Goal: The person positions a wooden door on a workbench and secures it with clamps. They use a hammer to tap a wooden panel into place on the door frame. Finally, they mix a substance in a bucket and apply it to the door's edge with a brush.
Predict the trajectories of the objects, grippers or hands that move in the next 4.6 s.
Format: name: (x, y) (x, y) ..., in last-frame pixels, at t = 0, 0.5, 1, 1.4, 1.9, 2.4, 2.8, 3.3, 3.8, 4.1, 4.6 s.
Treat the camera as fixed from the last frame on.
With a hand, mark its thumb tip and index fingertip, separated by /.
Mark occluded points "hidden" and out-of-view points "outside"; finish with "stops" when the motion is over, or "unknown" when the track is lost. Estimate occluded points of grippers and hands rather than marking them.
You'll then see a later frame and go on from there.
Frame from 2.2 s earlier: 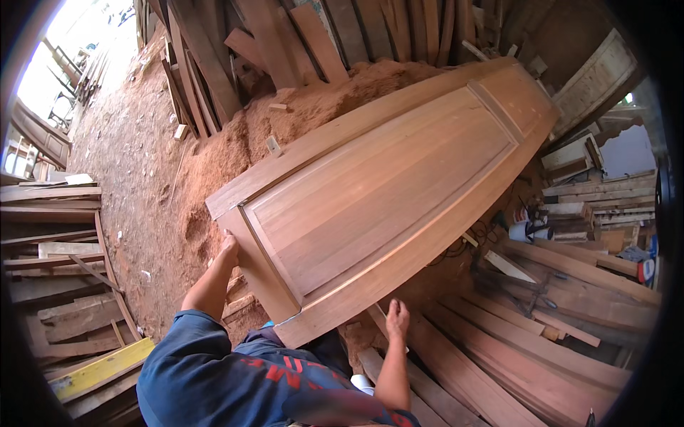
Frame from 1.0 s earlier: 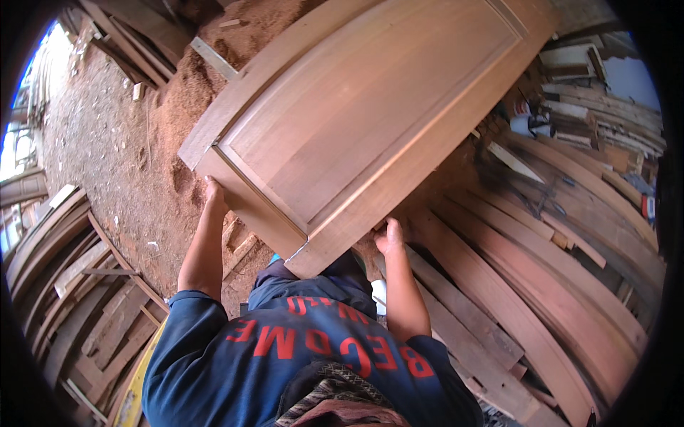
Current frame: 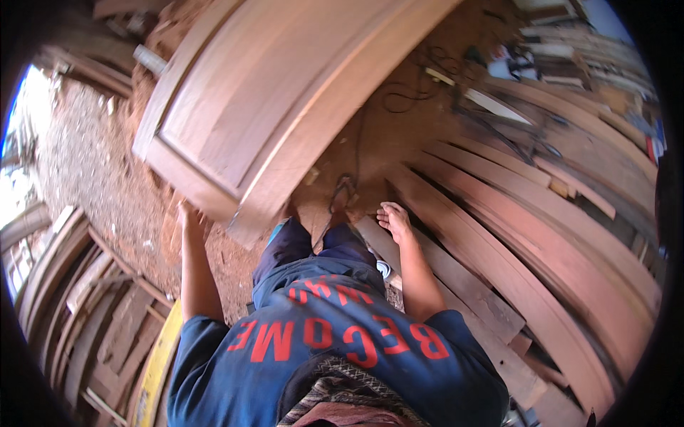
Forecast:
long metal bar clamp: (497, 132) (497, 132) (497, 132) (497, 121) (489, 128) (494, 107) (514, 87) (530, 71) (505, 64) (487, 63) (537, 52)
left hand: (179, 198)/(191, 197) (203, 152)/(190, 163) (240, 56)/(223, 62) (229, 65)/(205, 64) (352, 40)/(340, 35) (449, 59)/(441, 53) (509, 75)/(502, 91) (524, 68)/(521, 71) (493, 73)/(494, 76) (476, 83)/(475, 87) (533, 45)/(525, 48)
right hand: (384, 205)/(381, 205) (437, 235)/(435, 233) (469, 170)/(466, 169) (521, 162)/(527, 160) (512, 155)/(513, 155) (507, 119)/(508, 120) (551, 107)/(547, 108) (572, 88)/(563, 88) (551, 71)/(547, 73) (536, 66)/(531, 69) (574, 74)/(567, 73)

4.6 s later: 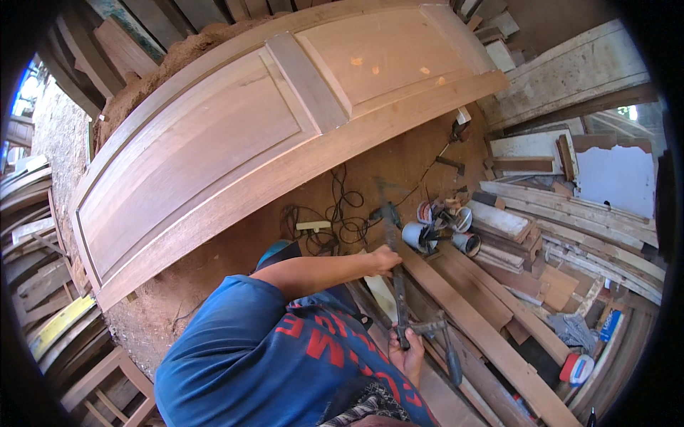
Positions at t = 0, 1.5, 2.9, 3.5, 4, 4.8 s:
long metal bar clamp: (397, 272) (272, 102) (262, 100) (251, 134) (270, 97) (263, 109)
left hand: (403, 259)/(397, 255) (294, 153)/(292, 156) (260, 29)/(255, 31) (262, 22)/(256, 21) (260, 21)/(253, 21) (270, 24)/(263, 26)
right hand: (409, 331)/(405, 323) (317, 190)/(315, 190) (312, 215)/(309, 218) (354, 207)/(357, 203) (369, 220)/(376, 215) (319, 204)/(316, 208)

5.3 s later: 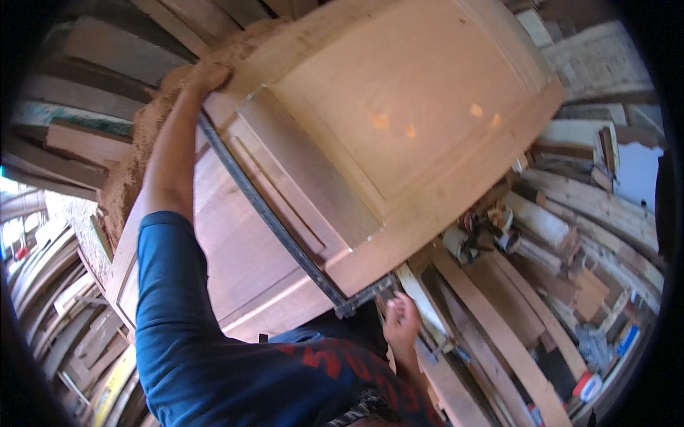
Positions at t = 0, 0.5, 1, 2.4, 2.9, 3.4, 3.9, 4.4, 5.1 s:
long metal bar clamp: (262, 211) (266, 212) (265, 218) (271, 225) (276, 226) (271, 228) (293, 247) (282, 233) (252, 224)
left hand: (232, 64)/(229, 65) (235, 72)/(232, 73) (231, 69)/(228, 62) (239, 59)/(221, 65) (242, 59)/(215, 72) (355, 250)/(358, 239) (402, 285)/(407, 278) (402, 286)/(402, 285) (376, 300)/(367, 300)
right hand: (390, 304)/(396, 295) (408, 307)/(416, 302) (408, 301)/(409, 292) (392, 306)/(408, 295) (392, 303)/(408, 292) (389, 306)/(401, 295) (437, 297)/(432, 286) (475, 252)/(475, 250) (506, 187)/(504, 186)

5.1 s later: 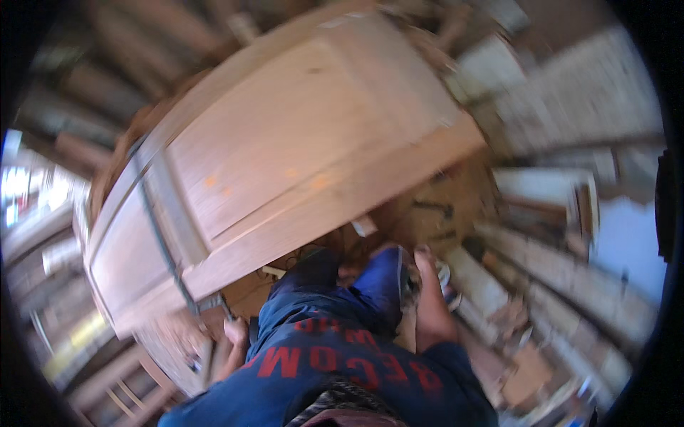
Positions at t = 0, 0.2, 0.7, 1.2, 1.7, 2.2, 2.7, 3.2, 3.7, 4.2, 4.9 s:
long metal bar clamp: (158, 237) (158, 239) (160, 239) (163, 239) (165, 239) (178, 223) (185, 225) (190, 227) stops
hatchet with wooden handle: (433, 207) (433, 207) (433, 207) (453, 206) (500, 205) (199, 180) (183, 177) (187, 185) (201, 227) (181, 240) (166, 248)
left hand: (238, 318)/(234, 316) (260, 312)/(257, 312) (296, 268)/(292, 266) (261, 291)/(256, 289) (249, 320)/(251, 319) (265, 320)/(267, 317) (259, 321)/(256, 319) (266, 321)/(267, 319) (266, 323)/(269, 318) (263, 320)/(261, 315) (267, 318)/(268, 314)
right hand: (415, 247)/(418, 245) (408, 246)/(410, 248) (414, 205)/(413, 208) (451, 227)/(449, 230) (501, 182)/(499, 188) (196, 172)/(203, 177) (177, 166)/(184, 171) (184, 177)/(191, 182) (203, 215)/(214, 221) (195, 239)/(197, 227) (172, 248)/(174, 245)

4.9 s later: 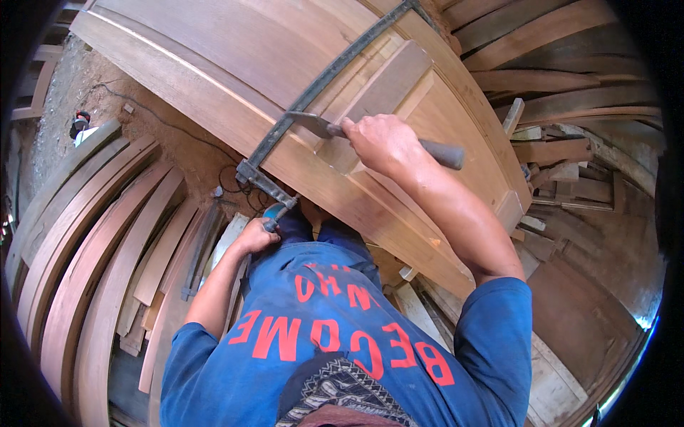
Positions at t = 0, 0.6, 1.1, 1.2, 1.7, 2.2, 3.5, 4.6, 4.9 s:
long metal bar clamp: (315, 90) (313, 91) (316, 85) (319, 78) (315, 76) (314, 70) (303, 89) (297, 91) (298, 91)
hatchet with wooden handle: (369, 137) (366, 132) (391, 170) (400, 181) (424, 170) (413, 115) (395, 198) (361, 202) (354, 202)
left hand: (277, 237)/(275, 230) (279, 239)/(278, 233) (275, 243)/(277, 237) (271, 237)/(269, 228) (266, 237)/(263, 229) (267, 242)/(267, 238) (272, 242)/(273, 239) (268, 233)/(260, 218) (268, 232)/(260, 218)
right hand: (362, 138)/(360, 133) (361, 133)/(360, 128) (386, 175)/(390, 171) (394, 180)/(394, 180) (427, 158)/(422, 163) (425, 103)/(417, 109) (397, 188)/(392, 192) (364, 191)/(359, 197) (356, 192)/(350, 197)

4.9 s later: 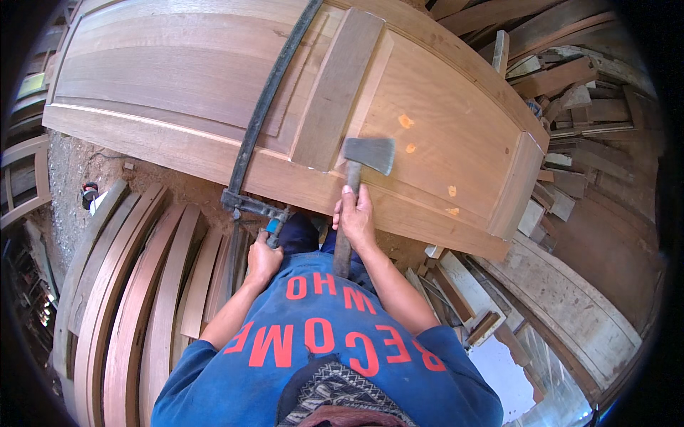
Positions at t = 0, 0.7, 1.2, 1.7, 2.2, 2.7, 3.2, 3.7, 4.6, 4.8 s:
long metal bar clamp: (264, 102) (268, 96) (276, 82) (279, 78) (287, 82) (287, 82) (271, 97) (268, 96) (277, 80) (283, 77)
hatchet with wooden handle: (351, 195) (401, 182) (430, 154) (431, 158) (432, 163) (432, 163) (432, 163) (432, 163) (429, 167) (436, 150)
left hand: (279, 247)/(269, 235) (283, 255)/(285, 250) (280, 247)/(276, 242) (284, 257)/(288, 250) (282, 252)/(277, 245) (281, 250)/(273, 242) (282, 254)/(282, 249) (275, 243)/(269, 235) stops
right hand: (346, 186)/(343, 192) (391, 176)/(393, 172) (423, 146)/(433, 132) (385, 40)/(390, 22) (371, 34)/(376, 17) (362, 33)/(360, 13) (395, 143)/(385, 123) (338, 189)/(333, 170) (419, 162)/(428, 155) (428, 141)/(429, 134)

